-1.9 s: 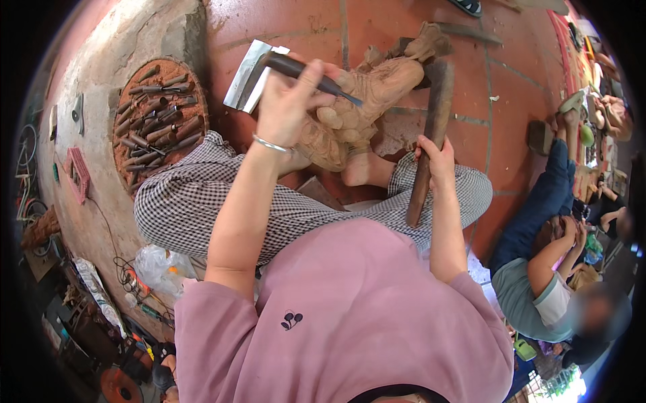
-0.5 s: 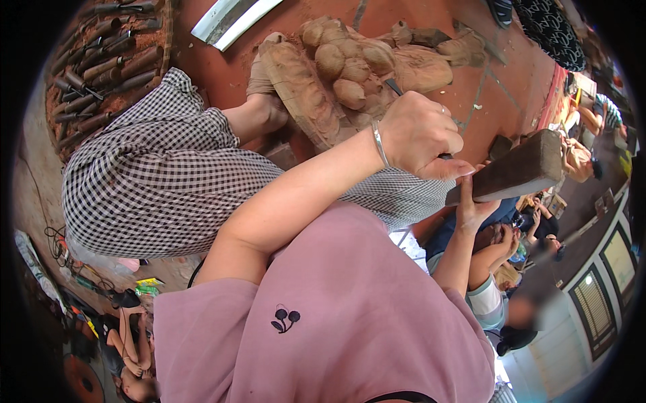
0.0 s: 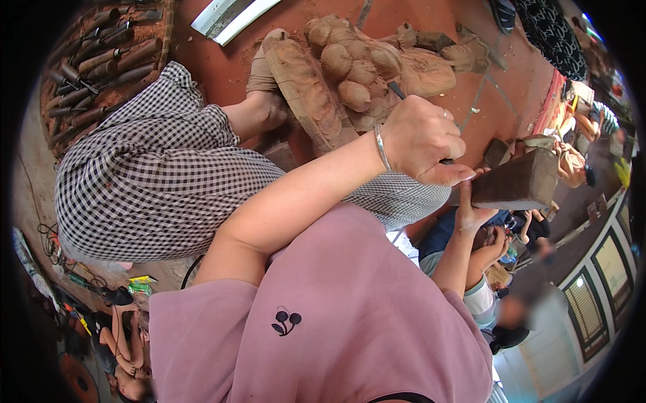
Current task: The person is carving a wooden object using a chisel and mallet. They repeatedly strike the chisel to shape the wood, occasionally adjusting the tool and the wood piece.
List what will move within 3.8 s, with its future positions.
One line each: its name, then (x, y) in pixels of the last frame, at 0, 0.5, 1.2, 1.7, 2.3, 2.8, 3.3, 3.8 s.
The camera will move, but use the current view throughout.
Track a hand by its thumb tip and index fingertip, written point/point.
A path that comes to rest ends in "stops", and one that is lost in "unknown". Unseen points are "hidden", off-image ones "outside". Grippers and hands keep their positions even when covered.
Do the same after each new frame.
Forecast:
dark-handled chisel: (400, 94) (418, 132) (417, 130) hidden hidden hidden hidden hidden
long wooden mallet: (510, 184) (505, 203) (485, 196) (434, 182) (429, 132) (381, 136) (368, 147) (418, 160)
carved wooden statue: (362, 77) (362, 77) (362, 77) (362, 77) (362, 77) (374, 68) (368, 75) (375, 83)
left hand: (466, 174)/(437, 152) (459, 143)/(434, 147) (451, 151)/(427, 147) (442, 144)/(416, 141) (372, 144)/(365, 110) (339, 125)/(352, 117) (352, 133)/(356, 124) (439, 200)/(442, 184)
right hand: (461, 177)/(485, 170) (484, 166)/(503, 165) (484, 170)/(495, 172) (451, 174)/(475, 169) (416, 131)/(412, 126) (383, 119)/(375, 123) (373, 130)/(364, 134) (424, 144)/(415, 140)

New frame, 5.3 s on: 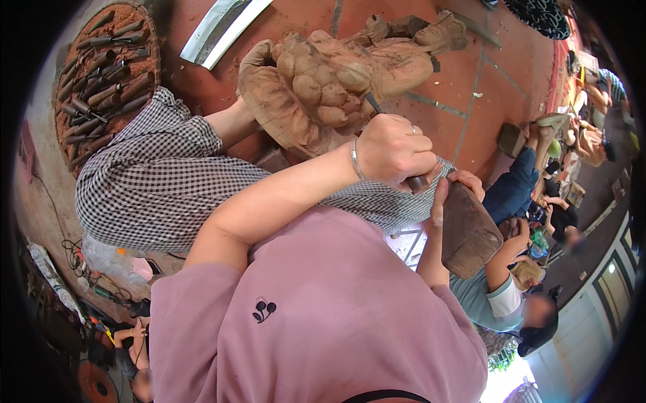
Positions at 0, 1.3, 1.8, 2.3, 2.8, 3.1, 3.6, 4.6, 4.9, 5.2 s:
dark-handled chisel: (396, 144) (387, 148) (392, 146) (398, 139) (404, 133) (399, 146) (402, 136) (408, 125) (408, 125) (352, 47)
long wooden mallet: (464, 222) (438, 207) (445, 210) (462, 206) (460, 194) (453, 196) (465, 195) (468, 173) (473, 157) (477, 117)
left hand: (432, 164)/(409, 164) (418, 171)/(396, 167) (425, 169)/(401, 164) (432, 154)/(410, 155) (441, 141)/(421, 146) (433, 162)/(413, 163) (436, 152)/(421, 152) (447, 134)/(430, 138) (446, 143)/(429, 146) (369, 19)/(354, 42)
right hand: (440, 179)/(459, 180) (444, 163)/(458, 169) (439, 158)/(455, 164) (437, 155)/(457, 159) (443, 148)/(452, 153) (439, 157)/(453, 162) (444, 156)/(456, 158) (457, 154)/(465, 152) (439, 151)/(455, 143) (446, 145)/(461, 133)

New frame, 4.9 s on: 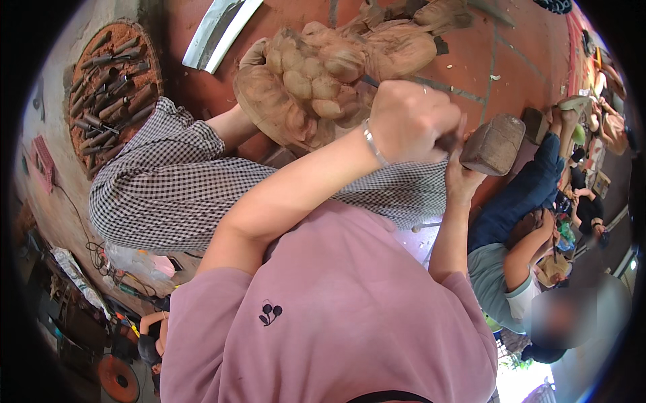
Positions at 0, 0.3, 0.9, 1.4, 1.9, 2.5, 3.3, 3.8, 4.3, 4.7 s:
dark-handled chisel: (409, 114) (320, 36) hidden hidden (327, 92) hidden hidden hidden hidden (349, 40)
long wooden mallet: (491, 146) (490, 100) (441, 78) (445, 91) (454, 112) (439, 116) (452, 113) (412, 122) (442, 103) (504, 68)
left hand: (453, 131)/(433, 136) (333, 2)/(322, 30) (353, 18)/(350, 36) (375, 42)/(368, 30) (318, 84)/(328, 64) (334, 79)/(344, 54) (326, 90)/(340, 68) (307, 90)/(316, 64) (316, 89)/(329, 62) (369, 27)/(373, 15)
right hand: (453, 140)/(470, 131) (457, 133)/(474, 119) (479, 135)/(511, 99) (483, 141)/(516, 99) (481, 138)/(499, 100) (464, 148)/(500, 104) (493, 130)/(506, 94) (469, 134)/(500, 89) (487, 108)/(489, 70) (502, 115)/(513, 84)

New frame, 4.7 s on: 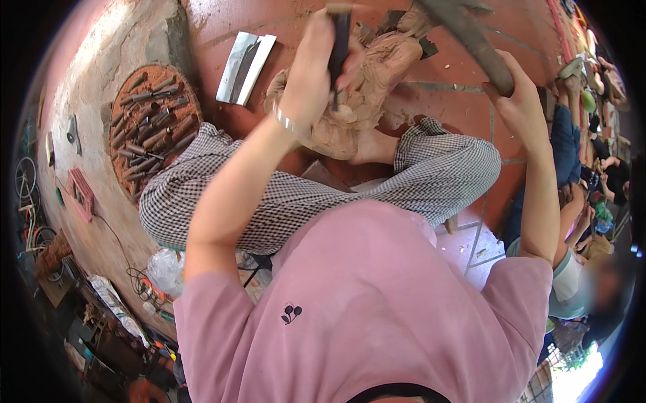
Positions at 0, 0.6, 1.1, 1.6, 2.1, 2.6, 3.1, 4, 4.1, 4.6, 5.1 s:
dark-handled chisel: (338, 52) (389, 51) (373, 77) (373, 81) hidden hidden hidden hidden hidden hidden hidden
long wooden mallet: (474, 42) (490, 55) (491, 49) (485, 44) (484, 47) (482, 50) (488, 46) (484, 42) (473, 41) (472, 41) (477, 38)
left hand: (348, 39)/(350, 30) outside/(406, 26) outside/(401, 28) outside/(397, 21) (392, 3)/(395, 16) (393, 4)/(396, 23) outside/(388, 15) outside/(390, 17) outside/(390, 17) outside/(391, 20) outside/(387, 20)
right hand: (487, 84)/(487, 54) (480, 79)/(482, 61) (479, 68)/(477, 51) (477, 65)/(475, 40) (479, 73)/(475, 51) (481, 80)/(476, 58) (477, 65)/(477, 50) (477, 65)/(472, 40) (477, 64)/(471, 39) (477, 65)/(469, 40) (479, 60)/(474, 39)

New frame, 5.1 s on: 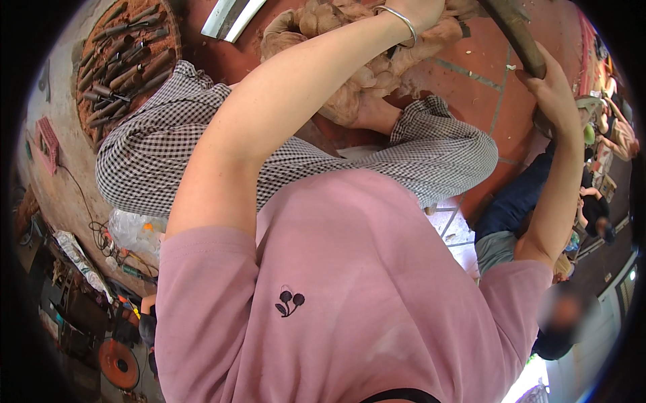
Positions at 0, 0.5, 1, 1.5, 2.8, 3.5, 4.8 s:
long wooden mallet: (524, 45) (531, 48) (543, 63) (534, 58) (518, 72) (521, 80) (514, 77)
left hand: outside outside outside outside outside outside/(454, 8) outside/(438, 3)
right hand: (519, 66)/(519, 44) (522, 72)/(524, 48) (525, 75)/(530, 72) (522, 74)/(526, 58) (502, 91)/(506, 75) (501, 90)/(507, 81) (494, 85)/(501, 65)

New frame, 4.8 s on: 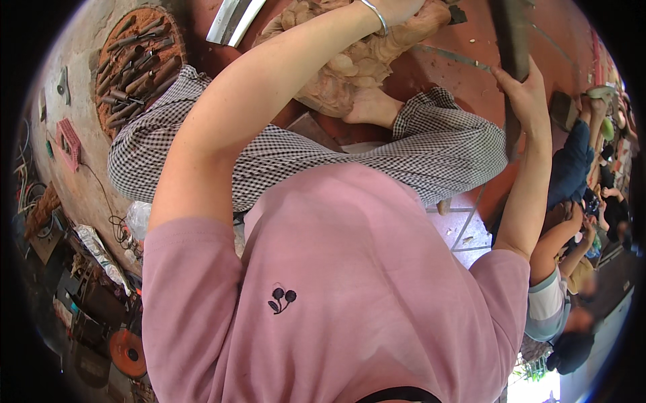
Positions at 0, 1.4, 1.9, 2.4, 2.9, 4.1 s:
dark-handled chisel: hidden (308, 26) (326, 32) (289, 39) (410, 84) (389, 93)
long wooden mallet: (513, 55) outside outside (419, 1) (514, 176) (500, 213)
left hand: outside (323, 29)/(314, 17) (326, 37)/(328, 23) (309, 31)/(319, 24) (455, 148)/(442, 125) (412, 98)/(403, 109)
right hand: (492, 66)/(499, 45) outside outside (519, 37)/outside (510, 144)/(530, 117) (505, 123)/(521, 122)

